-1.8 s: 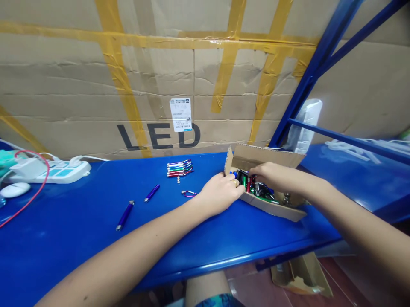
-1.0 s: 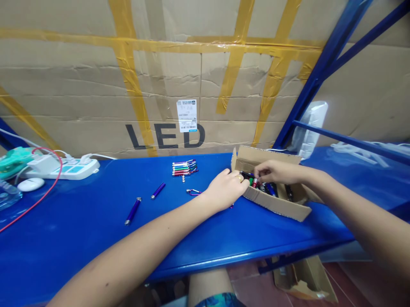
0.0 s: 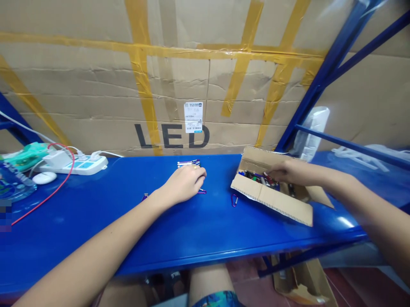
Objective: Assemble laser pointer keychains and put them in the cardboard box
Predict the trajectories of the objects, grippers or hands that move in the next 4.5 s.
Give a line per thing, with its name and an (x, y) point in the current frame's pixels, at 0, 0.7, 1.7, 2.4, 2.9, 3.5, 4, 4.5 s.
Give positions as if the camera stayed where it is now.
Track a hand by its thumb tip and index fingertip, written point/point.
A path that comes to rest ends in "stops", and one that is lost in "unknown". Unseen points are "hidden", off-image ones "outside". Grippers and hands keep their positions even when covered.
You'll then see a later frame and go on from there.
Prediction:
red laser pointer body: (272, 173) (275, 167) (285, 171) (303, 162) (192, 194) (192, 195) (195, 194) (195, 194)
blue laser pointer body: (165, 187) (165, 187) (165, 187) (165, 187) (164, 188) (164, 188) (172, 183) (174, 180)
left hand: (203, 177)/(205, 179) (200, 175)/(203, 176) (279, 174)/(275, 177) (255, 161)/(249, 163) (180, 192)/(179, 192) (171, 173)/(173, 177) (171, 183)/(174, 182) (175, 180)/(179, 183)

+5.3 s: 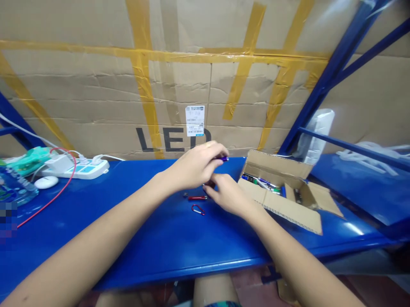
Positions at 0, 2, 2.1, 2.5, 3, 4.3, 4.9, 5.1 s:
small open cardboard box: (282, 189) (279, 180) (278, 185) (251, 180) (235, 179) stops
left hand: (212, 162)/(221, 162) (245, 179)/(245, 185) (241, 181)/(239, 188) (234, 190)/(230, 189) (261, 195)/(261, 202) (255, 189)/(255, 191) (265, 194)/(266, 196) (262, 191)/(261, 196)
right hand: (204, 187)/(204, 190) (305, 183)/(322, 166) (298, 183)/(304, 167) (288, 178)/(273, 167) (271, 174)/(257, 164) stops

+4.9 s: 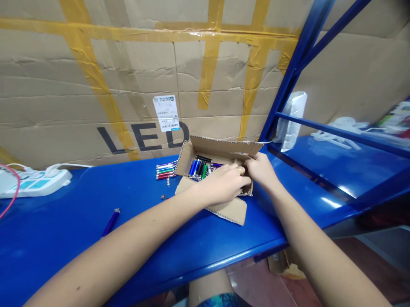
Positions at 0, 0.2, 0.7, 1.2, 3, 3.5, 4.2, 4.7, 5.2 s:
small open cardboard box: (216, 173) (215, 173) (216, 173) (219, 171) (229, 167) (239, 170) (263, 178) stops
red laser pointer body: hidden hidden hidden hidden hidden (175, 200) (175, 200) (172, 200) (167, 186)
silver button batteries: hidden hidden hidden hidden hidden (174, 169) hidden hidden (151, 198)
left hand: (241, 186)/(243, 187) (239, 184)/(239, 188) (232, 175)/(233, 179) (244, 186)/(244, 187) (240, 169)/(247, 175) (178, 169)/(170, 169) (152, 195)/(154, 198) (147, 200)/(155, 192) (147, 201)/(150, 200)
right hand: (247, 163)/(236, 152) (247, 163)/(235, 153) (246, 163)/(235, 153) (249, 163)/(238, 155) (254, 165)/(247, 158) unknown

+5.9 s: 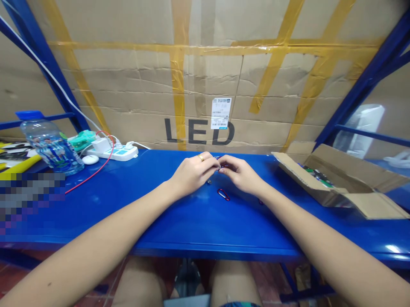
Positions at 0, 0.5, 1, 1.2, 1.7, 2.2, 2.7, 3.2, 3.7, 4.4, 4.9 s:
red laser pointer body: (220, 166) (221, 166) (220, 168) (219, 170) (218, 170) (218, 169) (219, 167) (218, 169) (218, 172) (202, 161) (206, 160)
small silver end cap: (208, 182) (208, 182) (208, 182) (208, 182) (208, 182) (208, 182) (208, 182) (208, 182) (209, 182) (210, 182) (219, 162)
left hand: (216, 167)/(218, 169) (207, 162)/(211, 163) (199, 177)/(200, 181) (198, 176)/(199, 179) (214, 171)/(216, 172) (215, 170)/(217, 172) (202, 172)/(207, 173) (211, 170)/(213, 171) (216, 173)/(219, 176) (202, 152)/(202, 152) (210, 162)/(210, 160)
right hand: (220, 169)/(217, 169) (221, 168)/(219, 167) (220, 171)/(218, 169) (220, 172)/(217, 172) (220, 171)/(217, 171) (221, 172)/(216, 172) (220, 171)/(219, 171) (221, 173)/(218, 173) (217, 175)/(217, 172) (211, 179)/(211, 176) (221, 163)/(217, 163)

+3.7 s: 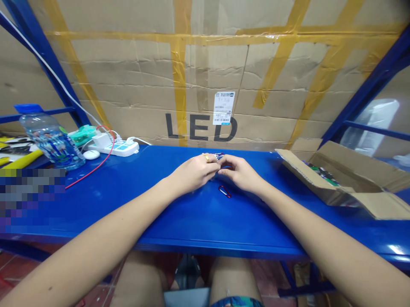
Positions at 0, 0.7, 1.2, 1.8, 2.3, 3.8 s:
red laser pointer body: (219, 168) (203, 157) (207, 156) (208, 166) (211, 168) (214, 167)
small silver end cap: (210, 178) (211, 178) (220, 159) (217, 165) (219, 168) (219, 168)
left hand: (218, 170)/(220, 173) (203, 147)/(204, 148) (211, 158)/(212, 157) (215, 167)/(216, 170) (216, 168)/(218, 170) (217, 168)/(216, 174)
right hand: (219, 171)/(218, 169) (212, 176)/(212, 173) (223, 159)/(218, 160) (221, 164)/(220, 169) (220, 167)/(225, 177) (221, 170)/(222, 177)

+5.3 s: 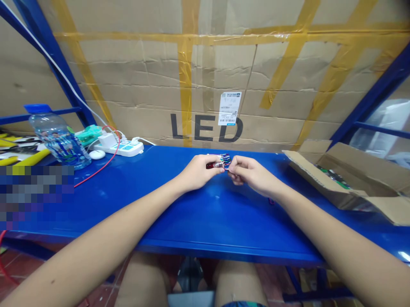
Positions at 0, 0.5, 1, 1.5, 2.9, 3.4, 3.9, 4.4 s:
red laser pointer body: (212, 165) (216, 165) (222, 167) (214, 158) (223, 167) stops
left hand: (224, 169)/(220, 173) (225, 168)/(222, 165) (224, 170)/(223, 168) (214, 161)/(215, 157) (196, 132)/(219, 144) (196, 132)/(220, 145) stops
right hand: (227, 169)/(235, 171) (230, 168)/(237, 170) (230, 169)/(234, 173) (231, 160)/(235, 164) (228, 168)/(227, 173) stops

